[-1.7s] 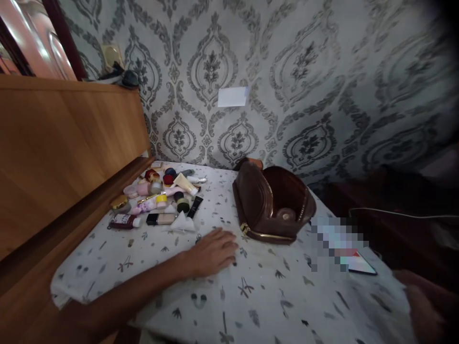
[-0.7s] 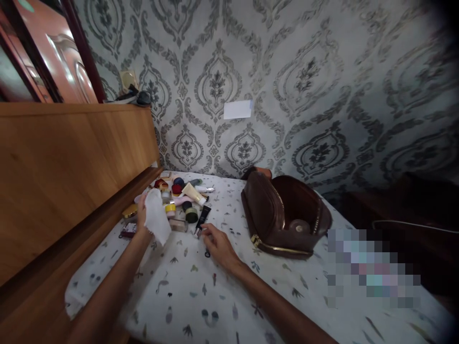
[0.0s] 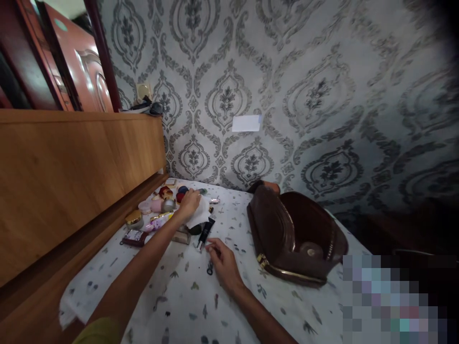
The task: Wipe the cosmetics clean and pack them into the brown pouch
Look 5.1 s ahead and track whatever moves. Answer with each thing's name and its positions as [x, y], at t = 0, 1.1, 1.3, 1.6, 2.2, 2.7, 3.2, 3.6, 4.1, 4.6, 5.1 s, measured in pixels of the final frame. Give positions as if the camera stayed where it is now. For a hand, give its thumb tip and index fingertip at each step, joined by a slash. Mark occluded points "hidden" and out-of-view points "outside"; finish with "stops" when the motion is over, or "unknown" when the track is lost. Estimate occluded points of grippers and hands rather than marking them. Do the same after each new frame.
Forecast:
white wipe: [199, 213] [163, 204] [166, 203] [171, 199] [209, 218] [198, 208] [170, 193] [173, 192] [180, 202] [190, 216] [205, 239]
square gold compact: [171, 181] [171, 181] [171, 181] [171, 181] [171, 181] [171, 181] [171, 181] [175, 181] [189, 196] [219, 226] [219, 239]
round red and rose-gold compact: [166, 192] hidden hidden hidden [220, 218] [213, 217] stops
left hand: [204, 197]/[202, 194] [169, 191]/[163, 185] [173, 194]/[168, 189] [176, 184]/[173, 184] [216, 209]/[215, 210] [196, 199]/[200, 197] [169, 182]/[166, 180] [179, 184]/[172, 184] unknown
right hand: [209, 246]/[205, 242] [210, 244]/[206, 241] [211, 245]/[206, 241] [210, 245]/[206, 242] [209, 245]/[205, 243] [209, 245]/[205, 243] [209, 243]/[206, 244] [211, 243]/[206, 244] [211, 245]/[205, 242] [228, 230]/[217, 227] [221, 238]/[221, 239]

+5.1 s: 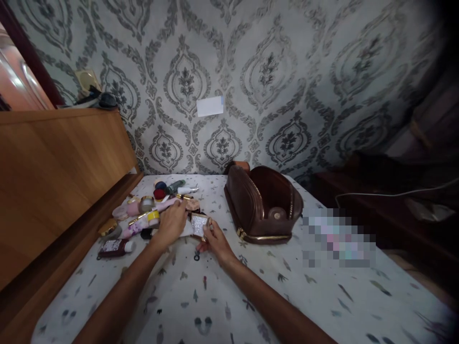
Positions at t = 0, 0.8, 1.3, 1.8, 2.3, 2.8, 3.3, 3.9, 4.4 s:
white wipe: [186, 229] [183, 225] [200, 222] [201, 225] [202, 228] [204, 231] [199, 226] [199, 223] [214, 218]
square gold compact: [199, 226] [204, 226] [206, 231] [196, 237] [198, 238] [220, 223] [223, 219] [207, 230] [208, 236]
left hand: [186, 211]/[187, 205] [191, 208]/[192, 203] [207, 218]/[209, 217] [194, 214]/[197, 220] [194, 216]/[195, 214] [205, 222]/[205, 208] [201, 229]/[204, 223] [199, 221]/[205, 215] [200, 226]/[211, 224]
right hand: [200, 224]/[202, 225] [207, 223]/[208, 218] [210, 222]/[205, 224] [204, 227]/[196, 218] [205, 225]/[194, 223] [231, 215]/[214, 214] [235, 212]/[216, 213] [209, 223]/[202, 217] [209, 223]/[201, 226]

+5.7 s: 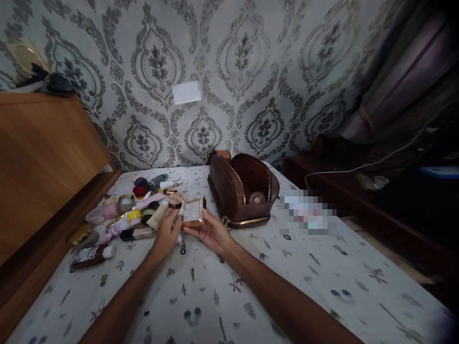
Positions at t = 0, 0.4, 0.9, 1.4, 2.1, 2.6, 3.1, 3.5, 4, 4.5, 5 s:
white wipe: [181, 212] [182, 213] [183, 224] [189, 242] [195, 233] [185, 216] [172, 213] [175, 213] [180, 214] [179, 223] [188, 219]
square gold compact: [193, 212] [194, 212] [197, 210] [203, 211] [198, 215] [194, 218] [190, 213] [192, 217] [186, 229] [188, 227] [188, 234]
left hand: [180, 215]/[186, 212] [195, 224]/[192, 208] [194, 224]/[192, 227] [199, 227]/[200, 232] [199, 228]/[205, 229] [188, 217]/[191, 205] [180, 212]/[183, 211] unknown
right hand: [201, 210]/[196, 206] [203, 208]/[197, 205] [205, 206]/[199, 205] [200, 211]/[204, 200] unknown

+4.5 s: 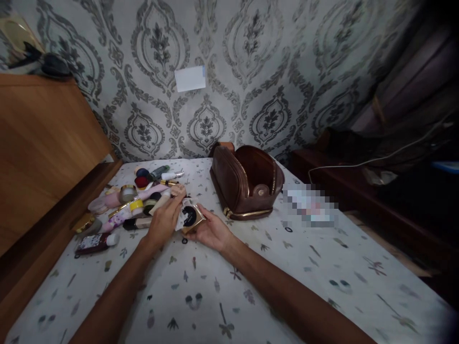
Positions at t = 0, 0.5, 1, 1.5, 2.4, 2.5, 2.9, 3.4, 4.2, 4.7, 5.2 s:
white wipe: [182, 213] [191, 209] [209, 211] [181, 204] [179, 207] [179, 206] [195, 219] [176, 209] [177, 211] [175, 208] [185, 212]
square gold compact: [191, 217] [191, 224] [191, 204] [192, 211] [194, 213] [193, 214] [188, 206] [193, 214] [197, 208] [197, 206] [197, 204]
left hand: [181, 205]/[187, 195] [186, 213]/[193, 196] [192, 223]/[208, 210] [181, 207]/[182, 201] [183, 203]/[181, 196] [182, 201]/[178, 195] [196, 216]/[199, 213] [181, 201]/[180, 200] [181, 200]/[181, 200] [178, 199]/[176, 200] [189, 208]/[189, 204]
right hand: [197, 204]/[189, 208] [193, 209]/[186, 205] [205, 196]/[194, 206] [200, 201]/[193, 199] [184, 231]/[187, 196] [186, 230]/[186, 197] [193, 223]/[188, 199] [192, 226]/[184, 203] [200, 202]/[195, 197] [198, 204]/[195, 198] [200, 203]/[202, 195]

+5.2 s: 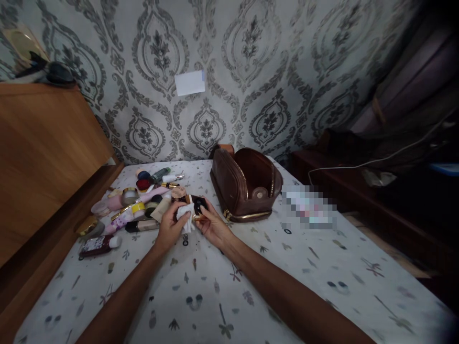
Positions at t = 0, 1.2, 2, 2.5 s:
left hand: [189, 211]/[189, 207] [183, 209]/[184, 203] [189, 221]/[195, 211] [186, 210]/[181, 201]

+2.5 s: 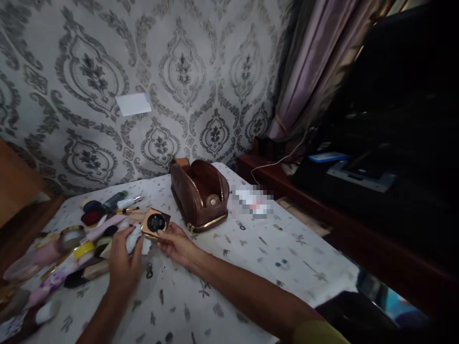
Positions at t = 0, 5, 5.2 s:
white wipe: [137, 241] [161, 257] [159, 259]
left hand: [141, 237]/[136, 228] [164, 247]/[162, 241] [166, 246]/[164, 242]

